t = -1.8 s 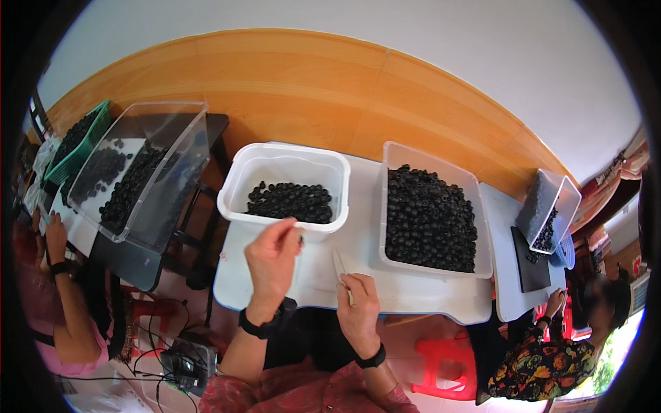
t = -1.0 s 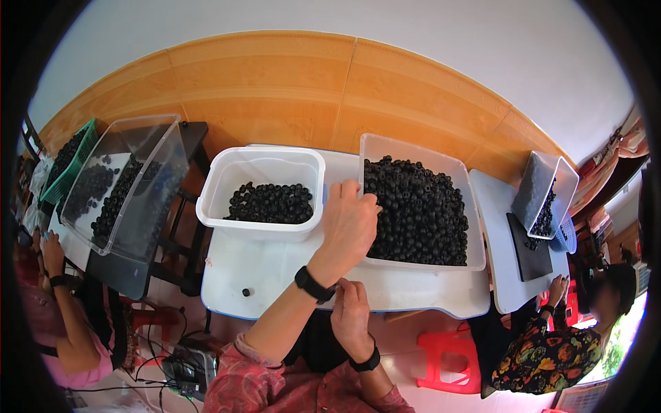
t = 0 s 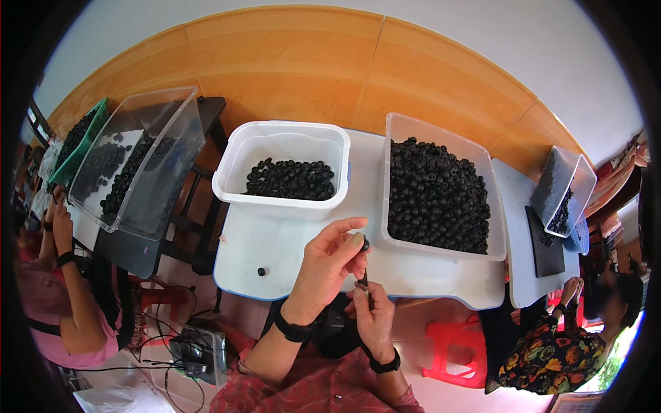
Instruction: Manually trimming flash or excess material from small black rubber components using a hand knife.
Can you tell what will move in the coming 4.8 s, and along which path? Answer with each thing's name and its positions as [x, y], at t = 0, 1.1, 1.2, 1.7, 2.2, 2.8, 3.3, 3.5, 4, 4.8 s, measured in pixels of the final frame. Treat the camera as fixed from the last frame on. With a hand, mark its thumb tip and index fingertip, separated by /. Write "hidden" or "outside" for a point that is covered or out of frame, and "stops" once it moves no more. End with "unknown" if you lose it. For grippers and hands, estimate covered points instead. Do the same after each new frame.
small knife with pale green handle: [366, 285] [375, 302] [375, 302] [371, 303] [369, 301] [357, 302] [360, 304] [361, 305] [362, 304] [353, 303]
small black rubber component: [364, 245] [352, 300] [352, 300] [349, 301] [345, 296] [341, 297] [342, 302] [343, 304] [343, 304] [340, 298]
left hand: [357, 234]/[366, 230] [344, 289]/[356, 291] [342, 290]/[357, 292] [338, 291]/[353, 291] [333, 290]/[349, 286] [331, 295]/[342, 288] [333, 301]/[343, 293] [334, 301]/[343, 295] [333, 301]/[343, 295] [331, 294]/[339, 288]
right hand: [357, 292]/[357, 286] [363, 303]/[362, 303] [363, 302]/[361, 302] [356, 305]/[358, 305] [355, 303]/[355, 301] [344, 304]/[352, 293] [348, 307]/[349, 305] [350, 308]/[350, 305] [350, 306]/[351, 306] [339, 306]/[348, 293]

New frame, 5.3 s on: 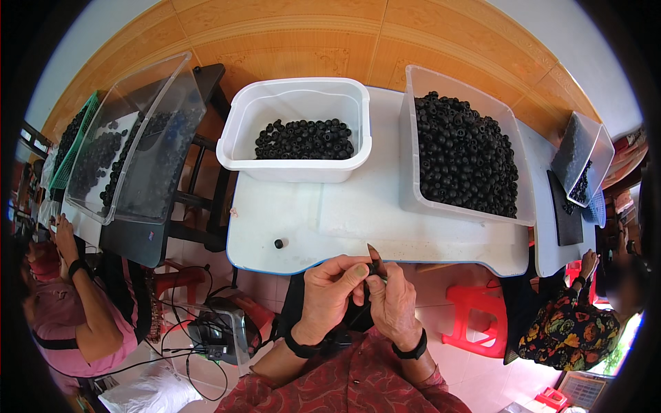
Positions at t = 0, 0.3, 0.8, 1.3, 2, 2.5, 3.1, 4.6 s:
small knife with pale green handle: [381, 273] [381, 273] [381, 271] [379, 268] [395, 273] [394, 273] [386, 276] [367, 271]
small black rubber component: [372, 268] [371, 268] [371, 263] [366, 260] [367, 267] [368, 271] [363, 266] [357, 261]
left hand: [361, 268]/[368, 259] [361, 268]/[368, 259] [364, 264]/[368, 255] [358, 259]/[365, 251] [353, 260]/[370, 256] [355, 264]/[370, 259] [350, 261]/[365, 256] [347, 257]/[358, 252]
right hand: [368, 277]/[379, 272] [368, 276]/[379, 272] [369, 271]/[376, 273] [365, 269]/[372, 269] [377, 273]/[377, 270] [376, 276]/[377, 272] [367, 276]/[376, 271] [356, 272]/[365, 277]

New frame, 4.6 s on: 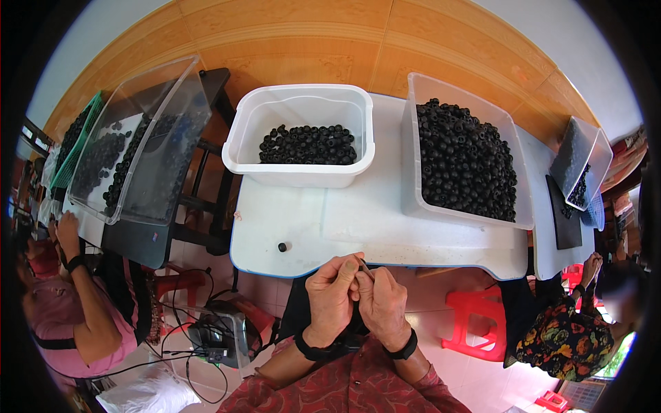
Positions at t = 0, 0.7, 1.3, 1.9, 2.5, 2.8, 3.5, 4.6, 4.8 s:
small knife with pale green handle: [370, 275] [399, 279] [400, 277] [407, 271] [430, 272] [432, 273] [423, 274] [409, 268] [407, 269]
small black rubber component: [360, 264] [372, 277] [379, 274] [369, 238] hidden hidden hidden hidden hidden
small black rubber component: hidden hidden hidden hidden hidden hidden [426, 222] [379, 262] [382, 268]
left hand: [350, 261]/[361, 256] [360, 271]/[374, 266] [366, 268]/[380, 264] [362, 234]/[371, 227] [427, 175]/[431, 166] [440, 187]/[442, 184] [419, 225]/[431, 208] [373, 266]/[380, 250] [376, 271]/[385, 257]
right hand: [359, 276]/[367, 280] [382, 280]/[382, 277] [386, 277]/[385, 274] [392, 270]/[391, 266] [420, 265]/[417, 266] [422, 266]/[421, 267] [413, 267]/[412, 267] [397, 266]/[397, 269] [395, 266]/[395, 267]

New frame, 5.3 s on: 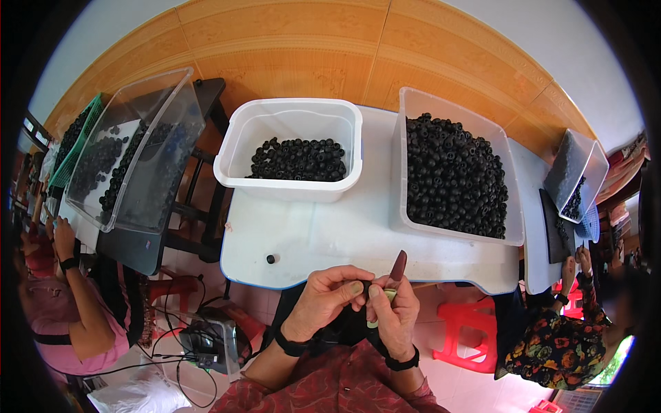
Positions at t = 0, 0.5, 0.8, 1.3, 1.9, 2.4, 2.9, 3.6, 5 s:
small knife with pale green handle: [390, 290] [388, 292] [377, 291] [376, 290] [374, 288] [374, 286] [380, 290] [381, 292] [385, 290]
right hand: [374, 290]/[376, 287] [371, 293]/[376, 287] [361, 292]/[371, 287] [359, 291]/[371, 287] [359, 290]/[369, 293] [359, 288]/[370, 295] [361, 290]/[376, 293] [362, 290]/[373, 291] [371, 289]/[370, 289]

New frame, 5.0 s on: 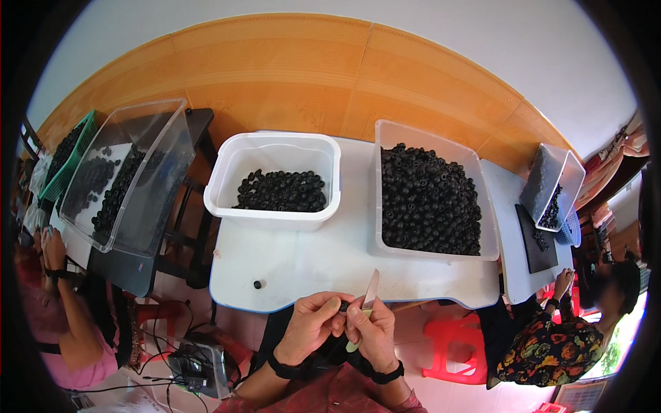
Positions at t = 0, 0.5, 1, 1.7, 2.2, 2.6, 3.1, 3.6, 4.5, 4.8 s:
small knife with pale green handle: [367, 309] [370, 309] [381, 309] [386, 307] [385, 309] [395, 304] [384, 306] [383, 305] [375, 310] [374, 310]
small black rubber component: [344, 306] [322, 260] hidden hidden hidden hidden hidden hidden hidden hidden
small black rubber component: hidden hidden hidden hidden [438, 224] [373, 282] [364, 298] [354, 301] [350, 307] [350, 307]
left hand: [334, 299]/[350, 297] [318, 260]/[326, 252] [364, 211]/[360, 203] [430, 237]/[429, 226] [434, 224]/[435, 224] [368, 283]/[378, 276] [363, 300]/[370, 288] [345, 298]/[352, 291] [340, 301]/[354, 298] [342, 304]/[355, 298]
right hand: [354, 309]/[352, 308] [354, 308]/[356, 307] [366, 306]/[368, 306] [372, 304]/[372, 304] [372, 305]/[372, 304] [385, 301]/[380, 301] [375, 301]/[371, 301] [369, 303]/[368, 301] [362, 308]/[360, 308] [360, 308]/[359, 308]

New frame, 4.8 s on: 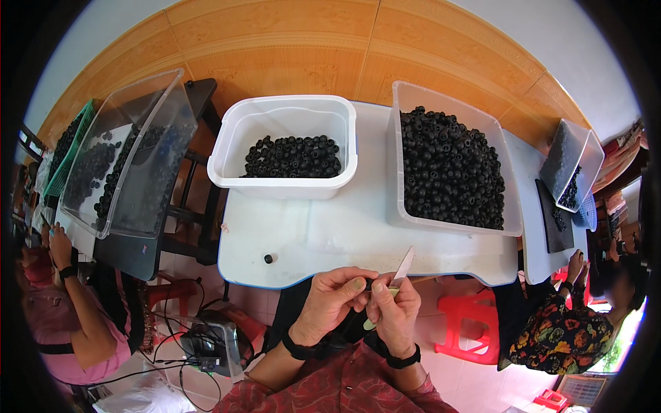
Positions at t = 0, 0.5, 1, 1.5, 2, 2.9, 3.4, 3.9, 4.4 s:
small knife with pale green handle: [393, 287] [393, 288] [388, 292] [378, 291] [374, 287] [379, 287] [377, 287] [369, 287] [391, 290]
left hand: [360, 280]/[373, 273] [355, 280]/[370, 274] [355, 279]/[368, 273] [354, 279]/[364, 273] [357, 278]/[365, 273] [352, 276]/[364, 269] [355, 278]/[366, 271] [348, 274]/[358, 267] [350, 279]/[367, 274]
right hand: [379, 285]/[378, 285] [375, 289]/[377, 286] [368, 292]/[375, 287] [362, 292]/[371, 287] [357, 289]/[369, 286] [361, 286]/[370, 289] [359, 289]/[370, 291] [356, 288]/[366, 289] [372, 289]/[373, 285]

